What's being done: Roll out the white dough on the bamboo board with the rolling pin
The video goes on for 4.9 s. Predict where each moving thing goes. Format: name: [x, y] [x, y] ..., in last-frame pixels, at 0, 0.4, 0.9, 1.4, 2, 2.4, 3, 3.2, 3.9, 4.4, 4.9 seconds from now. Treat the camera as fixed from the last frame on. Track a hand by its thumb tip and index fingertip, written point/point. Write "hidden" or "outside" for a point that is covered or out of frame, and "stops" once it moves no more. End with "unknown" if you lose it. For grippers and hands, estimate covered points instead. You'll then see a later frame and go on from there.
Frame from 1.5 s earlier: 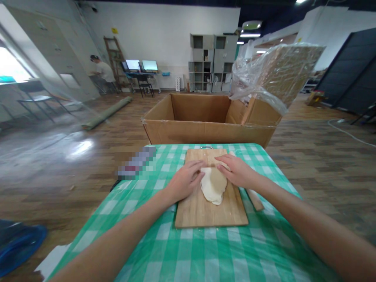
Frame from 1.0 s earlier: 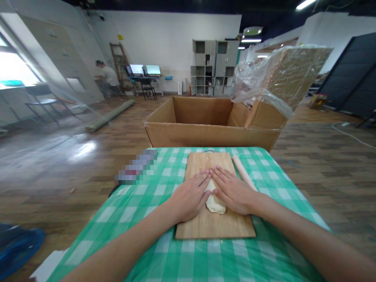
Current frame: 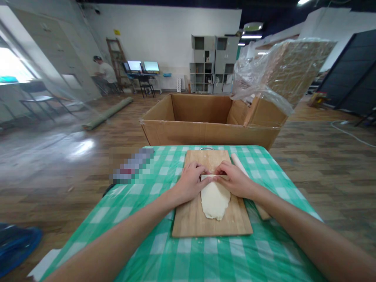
flat white dough: [215, 197] [214, 194] [213, 197] [216, 199] [211, 188] [208, 183] [213, 193] [213, 191] [212, 193] [209, 196] [205, 185]
left hand: [214, 177]/[210, 176] [214, 173]/[213, 177] [213, 173]/[212, 178] [214, 175]/[213, 179] [206, 170]/[207, 167] [201, 164]/[203, 162] [211, 174]/[213, 175] [211, 172]/[212, 176] [214, 175]/[213, 180] [211, 172]/[205, 178] [208, 169]/[207, 171]
right hand: [214, 177]/[217, 177] [213, 174]/[214, 178] [212, 174]/[215, 181] [212, 174]/[216, 178] [217, 169]/[216, 175] [218, 170]/[215, 174] [214, 178]/[213, 179] [215, 176]/[216, 178] [211, 176]/[216, 184] [210, 179]/[214, 185] [214, 174]/[214, 179]

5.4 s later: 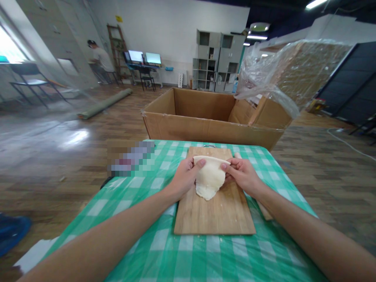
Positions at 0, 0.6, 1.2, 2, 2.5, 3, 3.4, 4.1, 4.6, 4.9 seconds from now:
flat white dough: [210, 177] [215, 182] [214, 182] [214, 178] [211, 175] [214, 178] [215, 177] [215, 175] [211, 172] [211, 168]
left hand: [208, 161]/[209, 162] [219, 172]/[219, 170] [215, 170]/[214, 177] [212, 164]/[215, 166] [214, 168]/[211, 161] [217, 173]/[217, 177] [214, 166]/[216, 174] [216, 171]/[216, 167] [212, 166]/[212, 165] [213, 166]/[213, 161]
right hand: [221, 166]/[221, 171] [216, 172]/[218, 174] [215, 177]/[215, 179] [217, 173]/[216, 178] [219, 173]/[216, 177] [217, 175]/[217, 176] [218, 175]/[219, 178] [217, 178]/[216, 174] [217, 174]/[215, 174] [220, 168]/[219, 173]

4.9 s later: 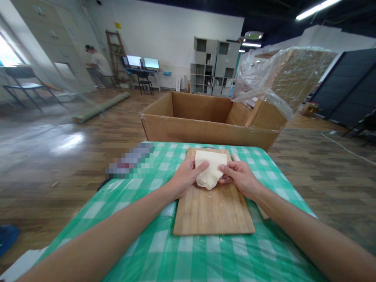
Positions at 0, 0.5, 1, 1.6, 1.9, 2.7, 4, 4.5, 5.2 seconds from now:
flat white dough: [210, 168] [214, 173] [216, 169] [212, 167] [216, 170] [215, 171] [209, 171] [209, 184] [212, 186]
left hand: [211, 166]/[211, 161] [213, 169]/[214, 168] [210, 165]/[213, 165] [209, 162]/[210, 161] [217, 174]/[214, 162] [214, 174]/[214, 168] [210, 170]/[207, 162] [210, 204]/[207, 191] [210, 194]/[202, 195]
right hand: [219, 168]/[218, 173] [216, 171]/[215, 175] [222, 163]/[219, 168] [221, 162]/[218, 172] [217, 173]/[213, 172] [217, 173]/[214, 173] [217, 184]/[215, 176] [213, 190]/[218, 197] [217, 192]/[225, 198]

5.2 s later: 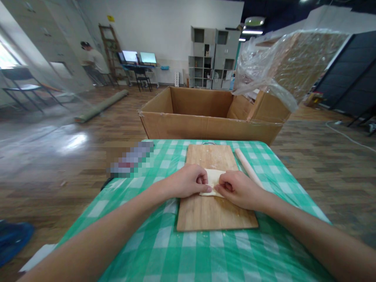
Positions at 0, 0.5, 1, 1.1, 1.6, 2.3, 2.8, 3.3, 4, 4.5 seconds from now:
flat white dough: [214, 183] [214, 182] [214, 183] [214, 183] [214, 183] [217, 184] [227, 174] [225, 181] [222, 186] [223, 189]
left hand: [212, 191]/[204, 191] [213, 186]/[206, 180] [208, 190]/[203, 183] [208, 190]/[203, 182] [208, 196]/[204, 179] [214, 197]/[214, 178] [220, 171]/[217, 173] [227, 180]/[223, 185] [227, 182]/[222, 187] [224, 175]/[223, 182]
right hand: [219, 188]/[227, 193] [221, 183]/[227, 186] [221, 192]/[214, 197] [221, 193]/[213, 195] [218, 197]/[211, 191] [218, 198]/[216, 170] [222, 180]/[220, 172] [226, 172]/[227, 171] [222, 179]/[219, 178] [221, 180]/[230, 184]

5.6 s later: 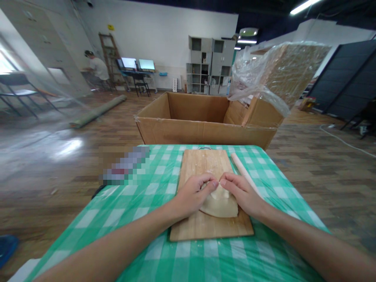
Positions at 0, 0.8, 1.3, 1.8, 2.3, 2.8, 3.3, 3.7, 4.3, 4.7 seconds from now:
flat white dough: [220, 201] [217, 190] [214, 192] [217, 186] [217, 185] [219, 184] [215, 195] [221, 194] [215, 183] [215, 188]
left hand: [219, 182]/[216, 193] [210, 172]/[211, 181] [218, 184]/[209, 177] [216, 181]/[218, 180] [217, 182]/[217, 178] [216, 179]/[216, 173] [219, 187]/[222, 180] [215, 176]/[219, 181] [214, 173]/[213, 173] [207, 169]/[208, 180]
right hand: [219, 181]/[224, 192] [222, 173]/[220, 184] [218, 181]/[217, 184] [218, 182]/[217, 179] [219, 182]/[216, 183] [221, 181]/[216, 179] [221, 190]/[214, 185] [219, 178]/[220, 185] [223, 172]/[221, 176] [224, 170]/[223, 185]

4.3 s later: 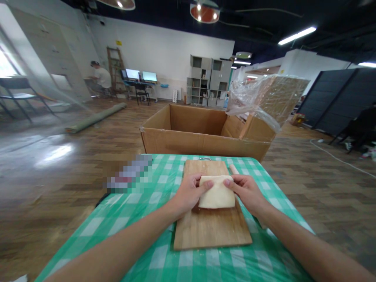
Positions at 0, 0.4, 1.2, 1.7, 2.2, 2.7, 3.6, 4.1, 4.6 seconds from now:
flat white dough: [217, 192] [217, 197] [217, 200] [222, 192] [225, 198] [224, 200] [223, 205] [223, 205] [223, 215]
left hand: [216, 183]/[215, 183] [210, 179]/[211, 189] [209, 178]/[208, 191] [214, 181]/[214, 190] [220, 185]/[219, 183] [218, 186]/[220, 180] [219, 185]/[222, 188] [222, 188]/[222, 199] [223, 190]/[226, 197]
right hand: [225, 182]/[222, 186] [225, 180]/[224, 195] [223, 178]/[219, 192] [231, 172]/[229, 189] [225, 178]/[223, 188] [224, 183]/[221, 189] [223, 186]/[221, 191] [225, 183]/[226, 192] [221, 188]/[225, 199]

